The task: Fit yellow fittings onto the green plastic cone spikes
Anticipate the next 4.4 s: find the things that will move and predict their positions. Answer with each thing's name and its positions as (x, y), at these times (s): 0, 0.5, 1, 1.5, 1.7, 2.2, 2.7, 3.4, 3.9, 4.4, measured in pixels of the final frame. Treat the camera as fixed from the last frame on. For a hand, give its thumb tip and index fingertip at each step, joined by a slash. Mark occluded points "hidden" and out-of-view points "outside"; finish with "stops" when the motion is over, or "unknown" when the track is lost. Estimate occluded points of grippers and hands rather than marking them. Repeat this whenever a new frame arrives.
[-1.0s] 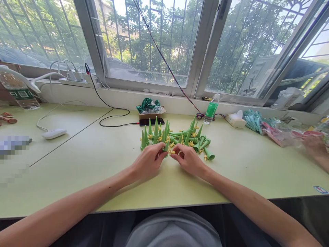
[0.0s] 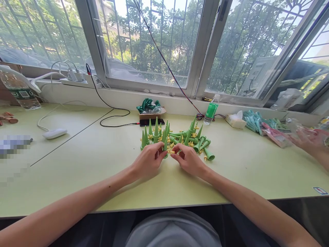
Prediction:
green plastic cone: (165, 147) (165, 150) (165, 154) (166, 156) (166, 156) (166, 155) (166, 156) stops
left hand: (166, 152)/(161, 156) (168, 154)/(166, 156) (168, 154)/(170, 154) (166, 155)/(171, 156) (166, 156)/(170, 156) (167, 156)/(171, 156) (166, 157)/(170, 157) (170, 157)/(172, 158) (170, 156)/(170, 158) (169, 158)/(168, 162)
right hand: (172, 154)/(173, 154) (171, 155)/(173, 156) (171, 156)/(173, 156) (171, 156)/(173, 157) (171, 156)/(173, 158) (171, 156)/(172, 157) (170, 157)/(173, 159) (171, 158)/(175, 163) (169, 160)/(171, 159) (171, 159)/(175, 163)

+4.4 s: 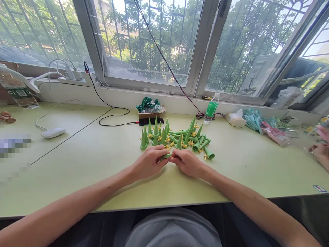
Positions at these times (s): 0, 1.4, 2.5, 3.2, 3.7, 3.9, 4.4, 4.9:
green plastic cone: (167, 156) (167, 154) (158, 143) (152, 140) (151, 140) hidden hidden hidden
left hand: (169, 157)/(168, 161) (168, 157)/(159, 163) (161, 146)/(153, 152) (156, 142)/(152, 142) (155, 141)/(152, 141) (156, 139)/(152, 133) (158, 143)/(153, 149) (160, 147)/(154, 154)

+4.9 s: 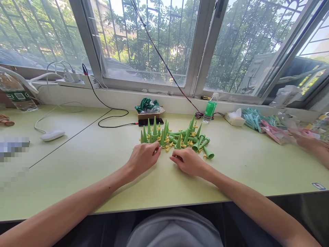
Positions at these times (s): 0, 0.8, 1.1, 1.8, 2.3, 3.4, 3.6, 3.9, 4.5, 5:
bunch of green plastic cones: (203, 146) (203, 146) (203, 146) (203, 146) (203, 152) stops
left hand: (160, 148)/(154, 155) (165, 155)/(158, 161) (165, 156)/(158, 163) (166, 157)/(159, 165) stops
right hand: (172, 158)/(176, 163) (198, 140)/(196, 139) (198, 139)/(194, 139) (202, 142)/(197, 139) (200, 144)/(197, 142) (194, 142)/(187, 140) (194, 142)/(186, 140) (194, 143)/(187, 140) (194, 144)/(187, 141) (194, 146)/(187, 136)

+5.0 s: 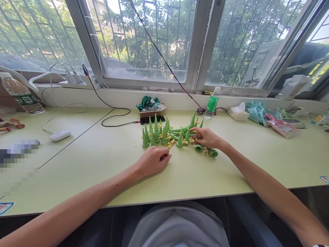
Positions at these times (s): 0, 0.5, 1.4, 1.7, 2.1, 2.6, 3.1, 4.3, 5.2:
bunch of green plastic cones: (206, 150) (206, 150) (206, 150) (207, 145) (211, 145) (212, 145) (212, 149) (186, 154) (186, 152)
left hand: (170, 155)/(162, 162) (169, 154)/(166, 159) (180, 154)/(180, 155) (195, 155)/(192, 153) (217, 156)/(207, 145) (217, 159)/(206, 143) (213, 161)/(205, 150) (175, 162)/(180, 154) (181, 164)/(178, 155)
right hand: (196, 142)/(189, 132) (197, 140)/(194, 133) (210, 134)/(207, 132) (207, 136)/(203, 132) (206, 139)/(202, 134) (212, 147)/(206, 138) (213, 158)/(204, 142) (187, 162)/(186, 151) (212, 150)/(209, 151)

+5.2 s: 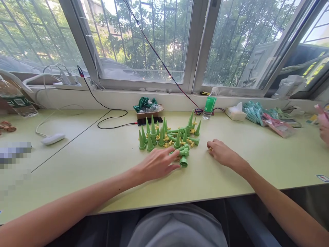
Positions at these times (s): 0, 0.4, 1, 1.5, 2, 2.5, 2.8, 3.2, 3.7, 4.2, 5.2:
bunch of green plastic cones: (183, 154) (182, 154) (177, 155) (176, 153) (177, 153) (178, 156) (178, 156) (178, 156) (178, 156) hidden hidden
green plastic cone: hidden hidden hidden (178, 142) (184, 135) (180, 140) (168, 148) (164, 154) stops
small yellow fitting: (210, 149) (193, 147) hidden hidden hidden hidden hidden hidden hidden hidden hidden
left hand: (179, 165)/(176, 157) (176, 163)/(174, 155) (180, 169)/(176, 170) (180, 170)/(179, 167) (177, 161)/(172, 163) (174, 162)/(173, 163) (173, 153)/(169, 154) (168, 150)/(166, 155) (167, 151)/(164, 154) (168, 153)/(156, 156) (167, 151)/(158, 156)
right hand: (211, 151)/(208, 152) (193, 147)/(195, 151) (183, 154)/(181, 154) (184, 145)/(183, 144) (183, 144)/(188, 143) (179, 150)/(181, 147) (172, 157)/(172, 153) (170, 165)/(168, 155) (173, 160)/(169, 158) stops

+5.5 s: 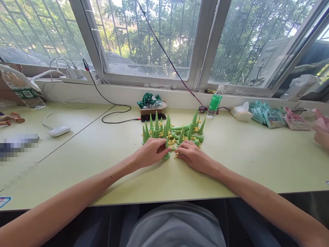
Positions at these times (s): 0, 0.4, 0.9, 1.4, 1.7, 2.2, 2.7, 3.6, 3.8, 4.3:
left hand: (170, 149)/(160, 153) (171, 148)/(162, 153) (172, 148)/(163, 153) (172, 147)/(163, 153) (173, 149)/(164, 154) (173, 150)/(164, 155) (173, 150)/(164, 157) (172, 148)/(163, 155) (172, 148)/(163, 155) (173, 155)/(174, 156)

